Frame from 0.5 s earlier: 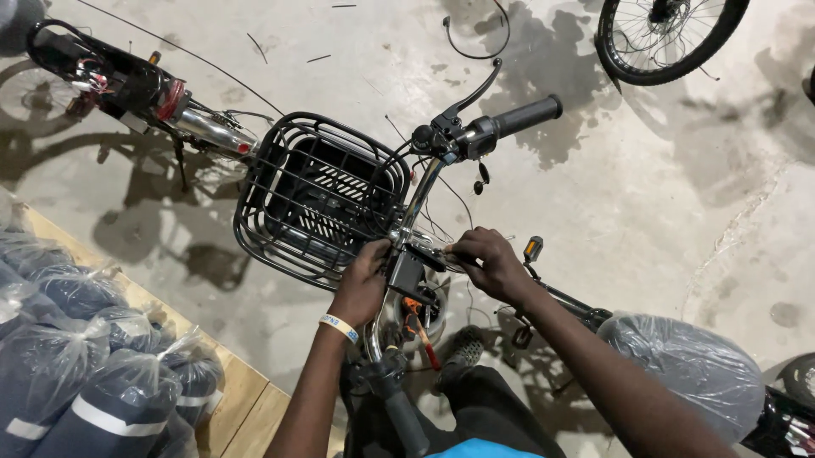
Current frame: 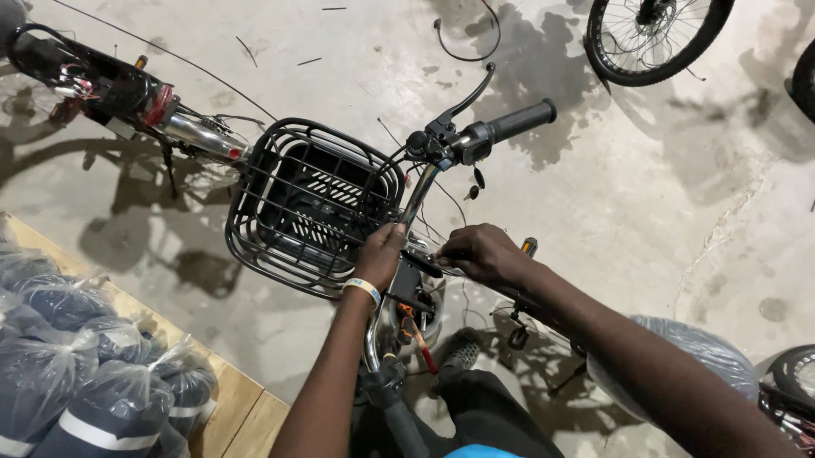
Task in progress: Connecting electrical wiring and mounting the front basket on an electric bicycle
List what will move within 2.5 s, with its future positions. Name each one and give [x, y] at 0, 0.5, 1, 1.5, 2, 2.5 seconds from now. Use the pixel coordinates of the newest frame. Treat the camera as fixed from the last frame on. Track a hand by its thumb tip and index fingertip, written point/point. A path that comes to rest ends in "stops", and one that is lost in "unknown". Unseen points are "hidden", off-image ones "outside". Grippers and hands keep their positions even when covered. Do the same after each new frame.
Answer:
left hand: [401, 229]/[408, 238] [411, 224]/[417, 239] [416, 224]/[418, 236] [429, 229]/[426, 235] stops
right hand: [442, 262]/[442, 260] [443, 260]/[443, 261] [448, 259]/[452, 262] [450, 253]/[461, 266] [446, 263]/[453, 270] [449, 265]/[452, 276]

